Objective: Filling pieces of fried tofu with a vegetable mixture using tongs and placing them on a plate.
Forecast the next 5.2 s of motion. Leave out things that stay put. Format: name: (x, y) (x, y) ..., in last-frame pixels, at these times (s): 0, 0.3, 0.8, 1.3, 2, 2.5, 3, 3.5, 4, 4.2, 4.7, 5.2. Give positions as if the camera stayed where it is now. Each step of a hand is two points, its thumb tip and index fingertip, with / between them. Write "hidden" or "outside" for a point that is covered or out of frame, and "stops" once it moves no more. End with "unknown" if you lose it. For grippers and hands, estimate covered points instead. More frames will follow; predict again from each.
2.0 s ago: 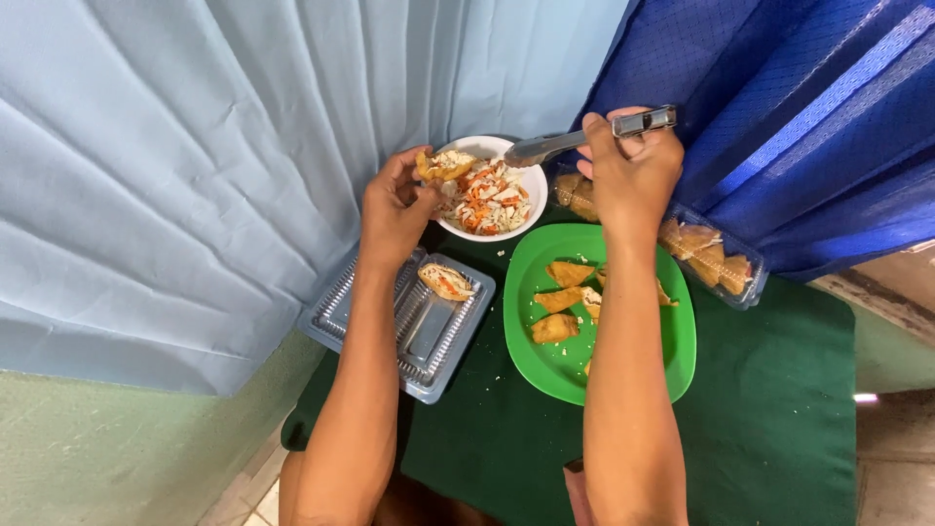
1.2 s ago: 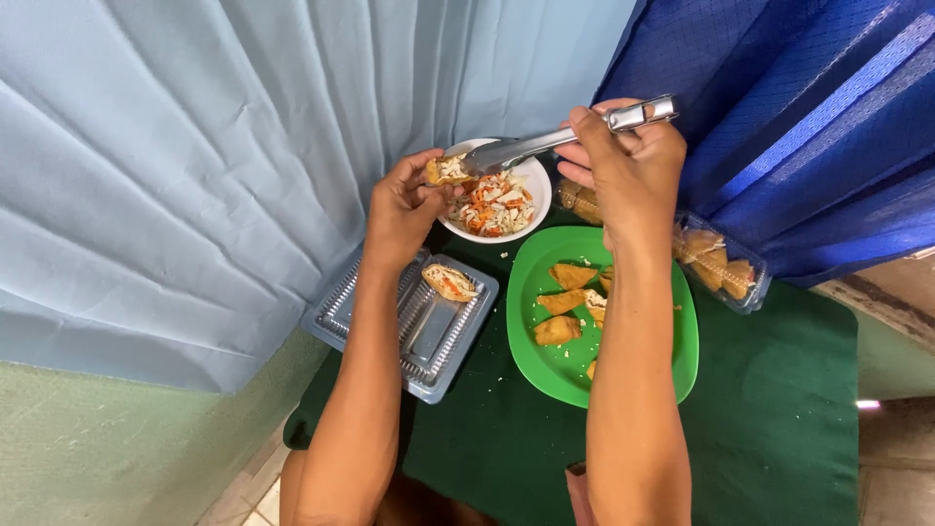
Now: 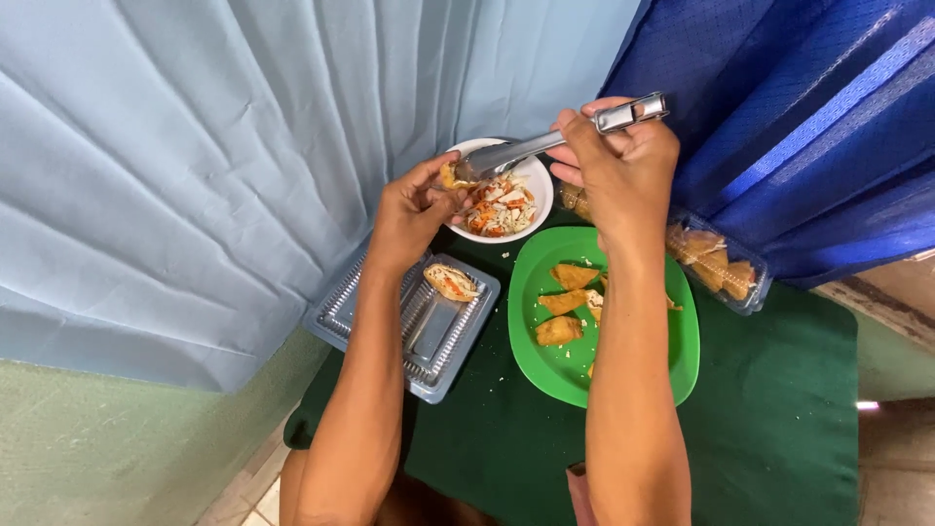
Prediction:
metal tongs: (562, 137) (609, 130) (584, 142) (598, 137) (573, 142) (579, 141) (577, 157) (547, 153) (532, 160) (579, 139) (580, 149) (585, 148)
stuffed fried tofu piece: (459, 175) (443, 163) (445, 164) (444, 164) (447, 163) (448, 162) (441, 161) stops
left hand: (459, 197)/(458, 156) (439, 188)/(429, 151) (442, 191)/(432, 153) (440, 190)/(430, 154) (442, 190)/(432, 153) (443, 188)/(434, 152) (437, 181)/(428, 151) stops
right hand: (570, 119)/(582, 112) (618, 110)/(630, 109) (585, 125)/(598, 131) (605, 119)/(623, 121) (572, 131)/(591, 126) (579, 128)/(599, 125) (581, 134)/(602, 150) (545, 135)/(560, 146) (528, 146)/(544, 140) (576, 123)/(596, 119) (579, 130)/(597, 132) (585, 128)/(600, 125)

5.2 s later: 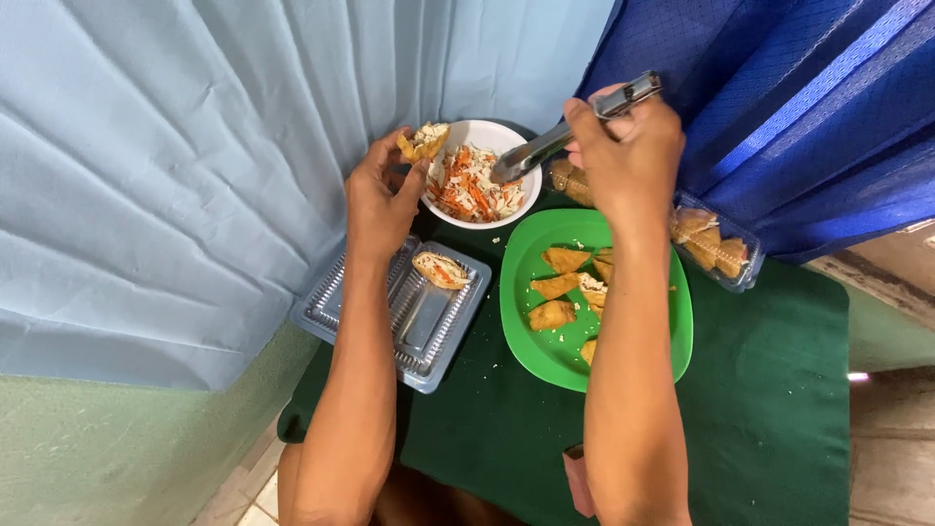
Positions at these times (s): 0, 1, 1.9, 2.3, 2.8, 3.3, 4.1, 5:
metal tongs: (574, 127) (560, 124) (539, 118) (583, 112) (542, 137) (562, 132) (576, 105) (555, 116)
stuffed fried tofu piece: (424, 142) (432, 153) (431, 159) (417, 143) (420, 143) (419, 144) (439, 149) (448, 160)
left hand: (423, 167)/(410, 132) (422, 173)/(415, 137) (430, 179)/(426, 138) (416, 165)/(405, 133) (417, 168)/(405, 134) (416, 172)/(404, 135) (434, 176)/(425, 133) (447, 181)/(441, 142)
right hand: (574, 106)/(590, 103) (555, 116)/(572, 100) (541, 117)/(562, 81) (590, 91)/(612, 84) (543, 123)/(560, 113) (566, 114)/(580, 106) (604, 78)/(613, 72) (567, 92)/(582, 84)

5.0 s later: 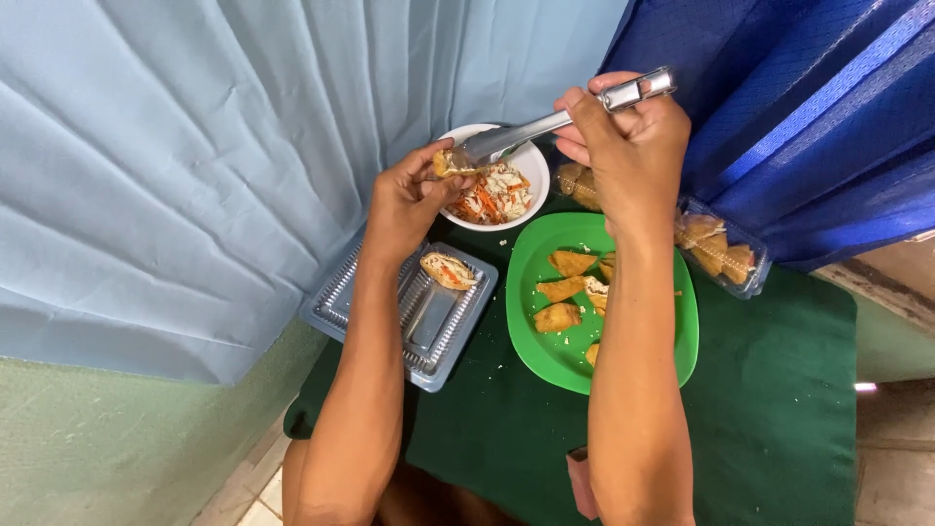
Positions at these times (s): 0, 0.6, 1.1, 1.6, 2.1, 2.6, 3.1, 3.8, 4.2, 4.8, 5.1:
metal tongs: (562, 118) (537, 132) (564, 128) (538, 126) (539, 128) (521, 146) (535, 159) (530, 130) (514, 148) (522, 132) (542, 129)
stuffed fried tofu piece: (457, 162) (425, 139) (427, 136) (427, 136) (428, 141) stops
left hand: (456, 183)/(450, 144) (425, 162)/(410, 128) (426, 160)/(410, 126) (427, 162)/(412, 125) (426, 164)/(412, 130) stops
right hand: (575, 95)/(589, 87) (539, 119)/(561, 104) (557, 117)/(577, 106) (531, 118)/(554, 102) (528, 121)/(546, 114) (517, 121)/(538, 124) (518, 159)/(537, 131) (519, 128)/(543, 107) (510, 146)/(524, 125) (508, 133)/(526, 117) (530, 127)/(545, 113)

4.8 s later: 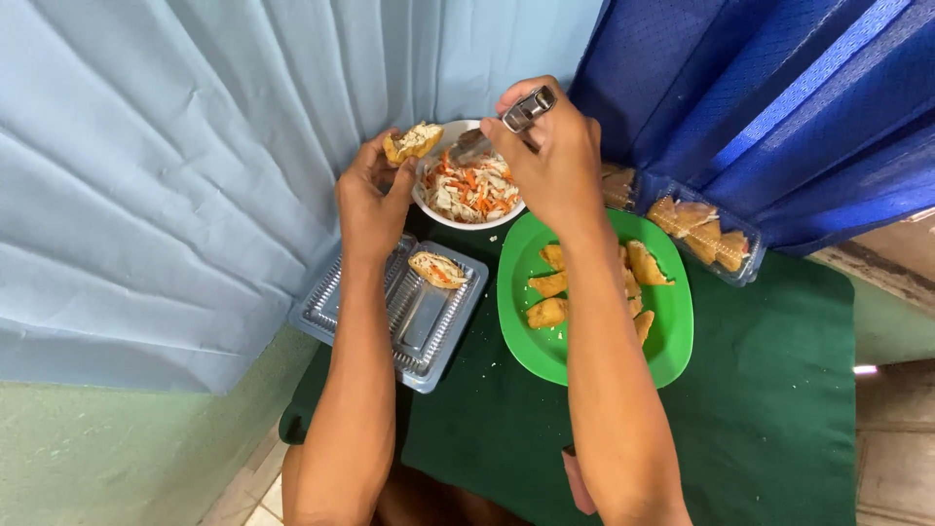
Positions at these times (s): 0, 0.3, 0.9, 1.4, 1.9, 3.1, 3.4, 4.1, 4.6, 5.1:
metal tongs: (501, 127) (522, 123) (517, 125) (553, 119) (554, 127) (577, 115) (573, 117) (544, 120) (563, 117) (591, 116)
stuffed fried tofu piece: (413, 142) (413, 142) (415, 145) (413, 144) (414, 144) (447, 165) (449, 167) (449, 167) (450, 167) (426, 156)
left hand: (410, 165)/(397, 134) (411, 165)/(398, 133) (412, 168)/(397, 137) (411, 167)/(397, 136) (414, 167)/(398, 134) (438, 190)/(438, 148) (442, 193)/(440, 152) (449, 191)/(441, 150) (450, 187)/(445, 152) (425, 175)/(415, 151)
right hand: (487, 129)/(504, 112) (509, 121)/(524, 107) (504, 121)/(525, 107) (548, 107)/(566, 92) (552, 109)/(572, 103) (596, 89)/(609, 78) (587, 96)/(602, 81) (560, 97)/(573, 82) (575, 96)/(592, 77) (602, 92)/(622, 80)

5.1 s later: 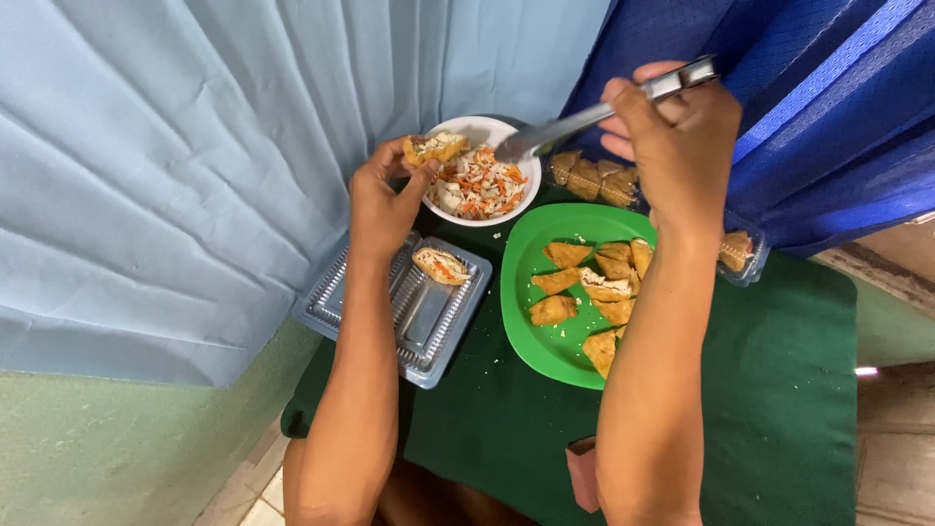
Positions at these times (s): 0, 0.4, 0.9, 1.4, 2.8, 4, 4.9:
metal tongs: (603, 111) (557, 136) (570, 125) (583, 120) (563, 105) (567, 122) (575, 119)
right hand: (616, 87)/(636, 75) (556, 122)/(570, 109) (570, 105)/(594, 98) (585, 103)/(605, 94) (581, 77)/(594, 68) (560, 111)/(579, 100) (565, 109)/(584, 95)

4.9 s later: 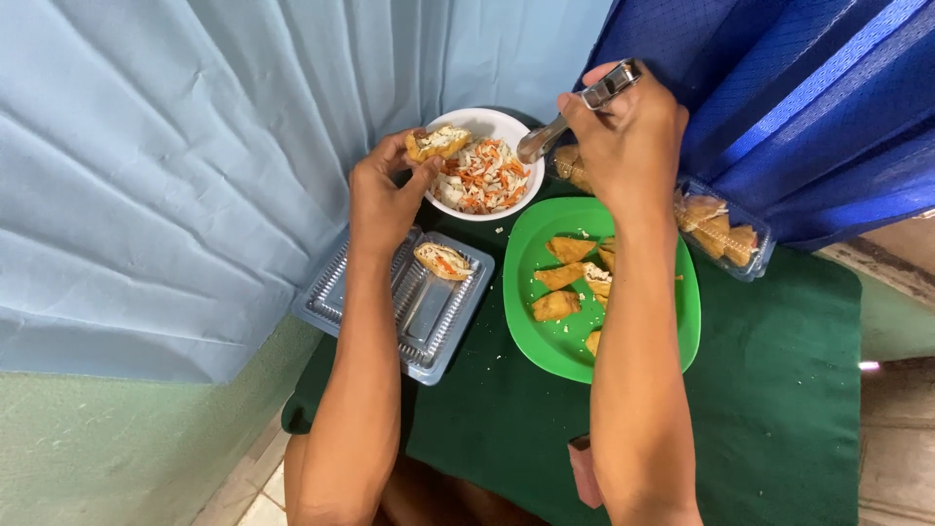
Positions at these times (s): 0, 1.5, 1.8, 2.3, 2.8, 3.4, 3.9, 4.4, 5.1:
metal tongs: (579, 111) (567, 108) (581, 100) (603, 104) (537, 118) (526, 119) (603, 98) (586, 99) (600, 90)
stuffed fried tofu piece: (438, 143) (467, 163) (468, 162) (430, 138) (429, 138) (429, 137) (437, 140) (455, 154) (460, 153)
left hand: (436, 166)/(424, 135) (462, 183)/(463, 149) (463, 180)/(461, 144) (431, 157)/(417, 130) (431, 156)/(417, 130) (432, 156)/(416, 129) (435, 162)/(425, 132) (453, 176)/(447, 141) (455, 177)/(451, 147)
right hand: (569, 100)/(587, 86) (575, 97)/(596, 61) (600, 82)/(622, 51) (610, 78)/(633, 63) (535, 102)/(557, 89) (518, 104)/(543, 96) (616, 71)/(638, 59) (627, 69)/(629, 62) (625, 62)/(639, 53)

